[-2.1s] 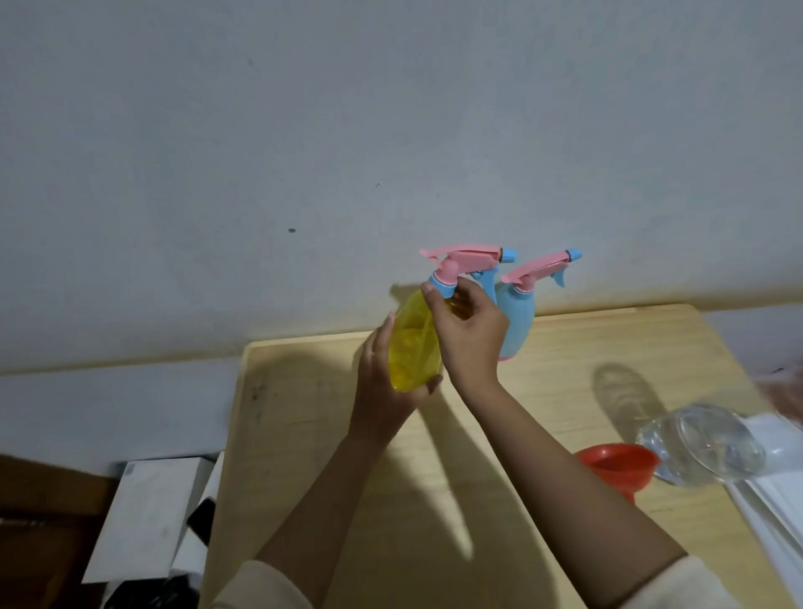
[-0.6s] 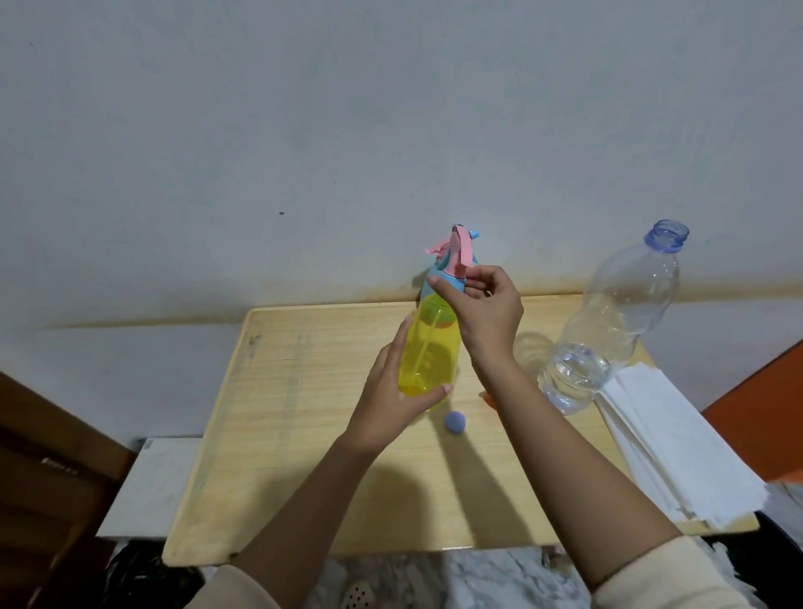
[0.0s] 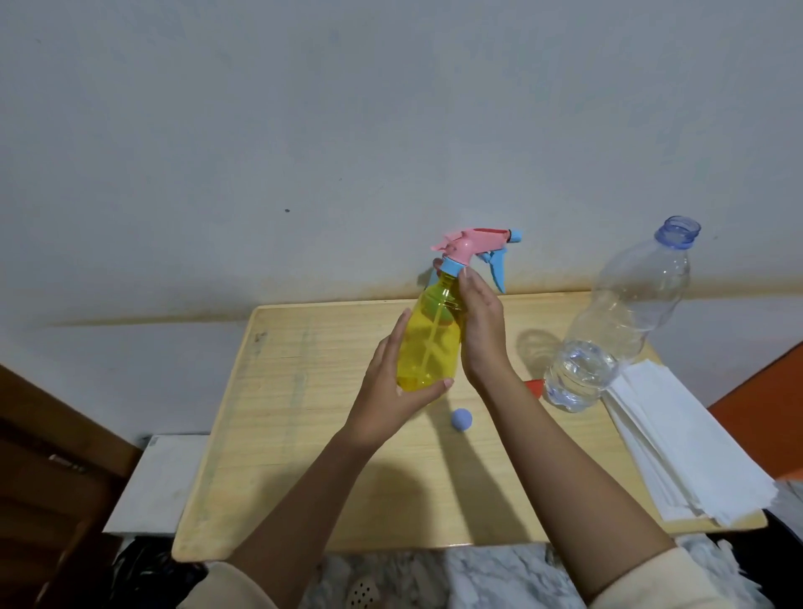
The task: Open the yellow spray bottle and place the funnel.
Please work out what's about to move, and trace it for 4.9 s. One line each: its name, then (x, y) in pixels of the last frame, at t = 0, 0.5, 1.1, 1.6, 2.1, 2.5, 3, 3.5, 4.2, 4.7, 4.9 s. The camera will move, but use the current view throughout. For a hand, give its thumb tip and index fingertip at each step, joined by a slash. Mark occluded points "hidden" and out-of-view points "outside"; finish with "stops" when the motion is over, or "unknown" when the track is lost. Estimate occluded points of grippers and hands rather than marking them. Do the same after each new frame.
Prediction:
yellow spray bottle body: (430, 335) (398, 353) (366, 375) (378, 385) (386, 392) (382, 398) (391, 396) stops
pink and blue spray head with tube: (474, 246) (485, 234) (443, 320) (429, 379) (427, 378) (434, 379) stops
red plastic funnel: (533, 388) (533, 388) (533, 388) (533, 388) (533, 388) (519, 391) (483, 352) (394, 325) (388, 342) stops
left hand: (451, 380)/(408, 306) (417, 395)/(376, 327) (389, 413)/(350, 356) (403, 417)/(360, 364) (408, 421)/(363, 367) (404, 427)/(359, 373) (410, 404)/(368, 371) (402, 407)/(373, 370) (407, 411)/(373, 377) (577, 368)/(554, 339) (695, 322)/(625, 250)
right hand: (454, 270)/(441, 270) (439, 253)/(440, 249) (424, 351)/(432, 341) (421, 395)/(428, 403) (438, 386)/(443, 373) (492, 383)/(547, 371) (465, 363)/(509, 338) (377, 358)/(418, 308) (376, 378)/(418, 321) (602, 374)/(639, 349) (594, 355)/(647, 308)

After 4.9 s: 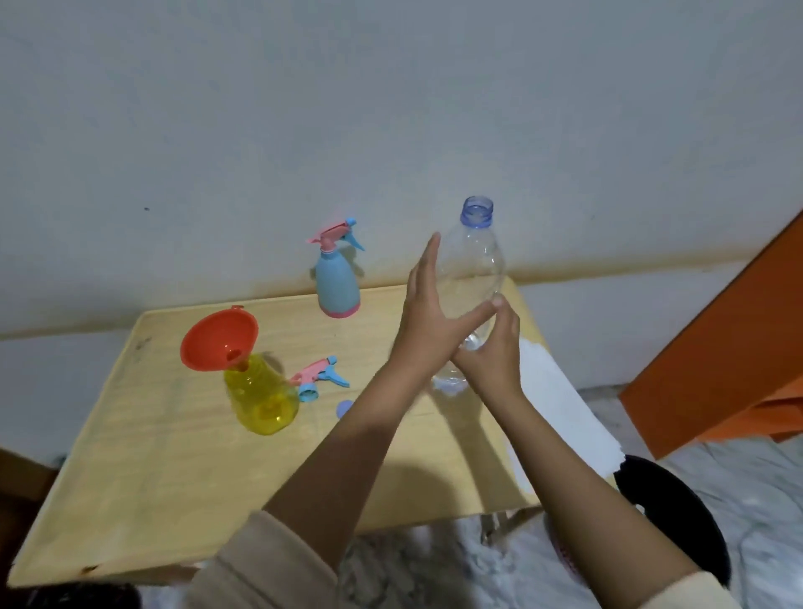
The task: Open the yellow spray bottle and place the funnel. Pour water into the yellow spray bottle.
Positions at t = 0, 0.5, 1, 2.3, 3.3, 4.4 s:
large clear plastic water bottle: (467, 291) (402, 324) (355, 381) (409, 359) (412, 355) (436, 324)
left hand: (499, 301)/(440, 233) (412, 294)/(338, 244) (288, 339)/(214, 323) (297, 341)/(254, 341) (295, 338)/(252, 339) (449, 297)/(391, 236)
right hand: (438, 339)/(491, 290) (395, 375)/(421, 295) (348, 419)/(336, 322) (378, 403)/(347, 320) (378, 394)/(346, 318) (411, 376)/(449, 290)

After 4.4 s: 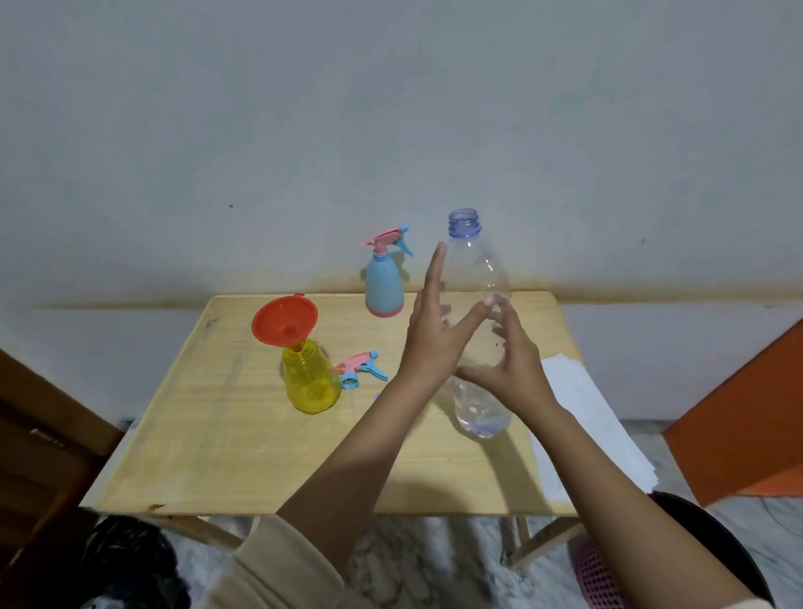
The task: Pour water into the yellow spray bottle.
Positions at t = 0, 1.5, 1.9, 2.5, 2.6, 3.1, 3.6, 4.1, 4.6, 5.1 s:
red plastic funnel: (285, 321) (285, 321) (285, 321) (279, 319) (278, 319) (265, 314) (252, 310) (240, 306) (226, 304) (223, 306)
large clear plastic water bottle: (476, 324) (507, 311) stops
left hand: (491, 298)/(443, 240) (475, 329)/(469, 300) (317, 377)/(289, 369) (304, 370)/(291, 344) (304, 370)/(290, 345) (307, 371)/(288, 341) (306, 369)/(288, 337) (308, 372)/(292, 342) (304, 367)/(288, 334) (307, 370)/(294, 344)
right hand: (448, 370)/(491, 295) (507, 363)/(522, 344) (329, 363)/(344, 327) (254, 342)/(307, 295) (254, 342)/(307, 296) (252, 338)/(305, 293) (250, 336)/(303, 291) (251, 331)/(303, 286) (250, 332)/(302, 286) (259, 331)/(309, 292)

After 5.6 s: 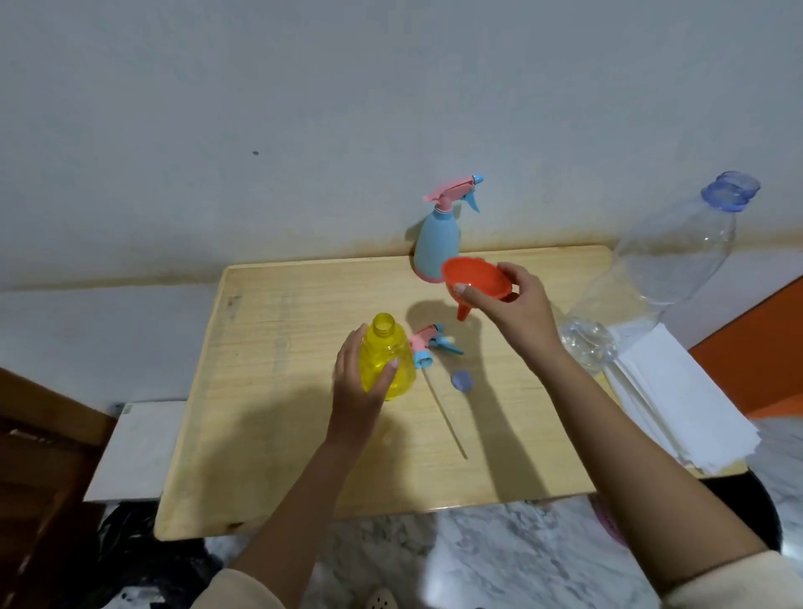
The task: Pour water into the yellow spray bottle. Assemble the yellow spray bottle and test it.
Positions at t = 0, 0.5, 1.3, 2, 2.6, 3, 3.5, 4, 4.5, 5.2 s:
yellow spray bottle body: (386, 358) (387, 356) (386, 356) (384, 358) (384, 361) (382, 364) (391, 336) (377, 317) (382, 316) (414, 326)
pink and blue spray head with tube: (425, 340) (425, 340) (424, 338) (469, 214) (420, 222) (395, 297) (418, 238) (416, 197) (425, 182) (418, 176)
red plastic funnel: (476, 281) (504, 338) (497, 351) stops
left hand: (394, 362)/(367, 326) (396, 367)/(367, 322) (394, 368)/(365, 323) (393, 372)/(366, 326) (391, 369)/(364, 325) (409, 388)/(361, 329) (409, 368)/(372, 298) (402, 349)/(359, 266) (406, 353)/(355, 256) (438, 362)/(391, 261)
right hand: (457, 289)/(492, 266) (482, 343)/(517, 329) (418, 353)/(428, 361) (443, 248)/(448, 236) (400, 259)/(407, 244) (378, 329)/(381, 314) (395, 268)/(390, 255) (388, 226)/(386, 211) (392, 212)/(393, 199) (422, 226)/(446, 212)

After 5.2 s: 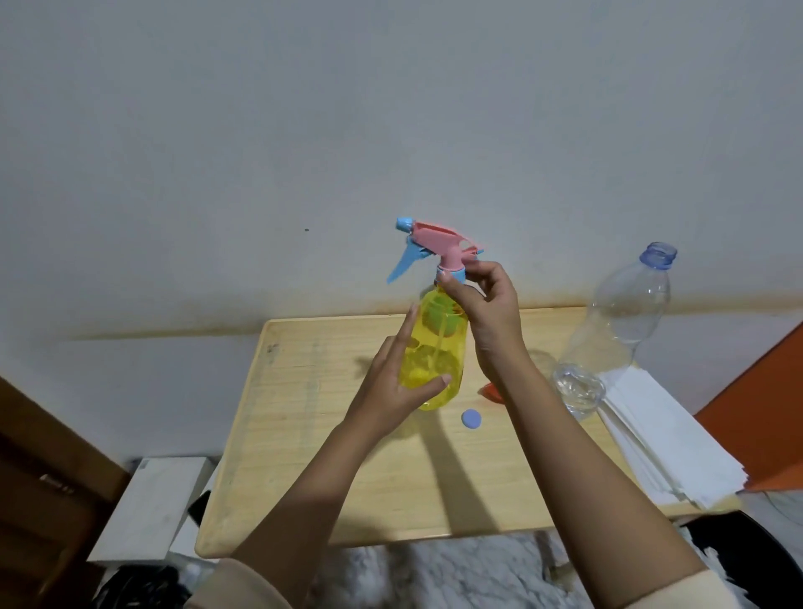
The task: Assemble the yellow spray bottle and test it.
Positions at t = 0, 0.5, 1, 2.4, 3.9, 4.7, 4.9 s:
yellow spray bottle body: (434, 348) (464, 336) (474, 325) (463, 328) (451, 362) (417, 448) (401, 471)
pink and blue spray head with tube: (437, 244) (484, 237) (507, 224) (492, 226) (477, 256) (421, 335) (414, 350)
left hand: (452, 375)/(417, 301) (479, 364)/(444, 294) (493, 351)/(456, 281) (482, 351)/(437, 282) (475, 405)/(430, 313) (455, 476)/(382, 411) (395, 464)/(363, 433)
right hand: (440, 275)/(456, 267) (483, 256)/(465, 256) (506, 246)/(480, 248) (482, 259)/(469, 246) (463, 283)/(447, 281) (389, 366)/(413, 340) (387, 384)/(403, 366)

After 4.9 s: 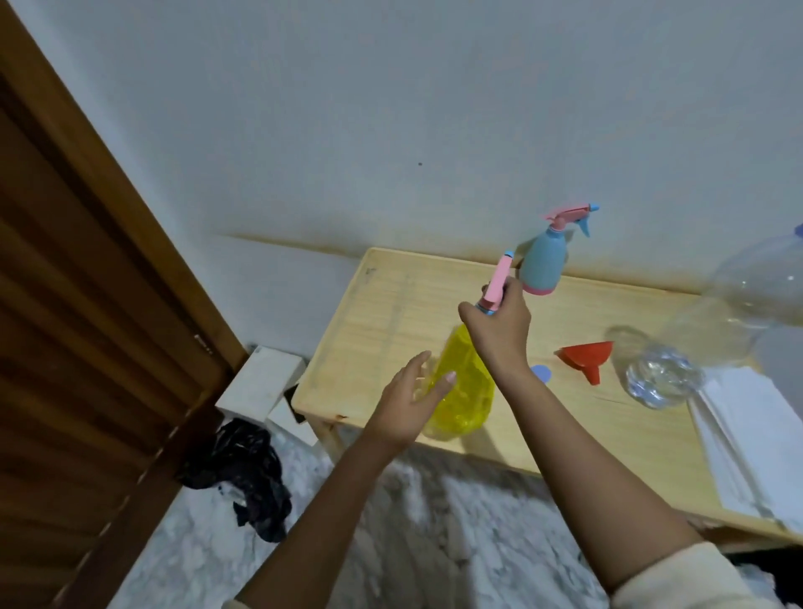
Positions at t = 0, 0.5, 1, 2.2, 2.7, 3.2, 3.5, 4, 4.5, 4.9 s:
yellow spray bottle body: (462, 383) (425, 448) (404, 463) (409, 472) (407, 430) (454, 297) (480, 265) (485, 241) (477, 237) (478, 232)
pink and blue spray head with tube: (498, 281) (434, 344) (415, 354) (411, 361) (425, 326) (479, 224) (498, 203) stops
left hand: (458, 374)/(435, 346) (382, 414)/(368, 410) (364, 434)/(352, 436) (360, 436)/(343, 440) (371, 395)/(379, 381) (468, 310)/(472, 262) (485, 281)/(492, 242) (492, 241)/(482, 235) (484, 238)/(477, 226) (484, 242)/(477, 237)
right hand: (465, 306)/(484, 294) (424, 359)/(421, 357) (407, 376)/(400, 378) (403, 379)/(398, 364) (417, 342)/(419, 339) (451, 246)/(482, 222) (482, 227)/(503, 207) (486, 207)/(512, 200) (481, 208)/(510, 203) (521, 222)/(538, 207)

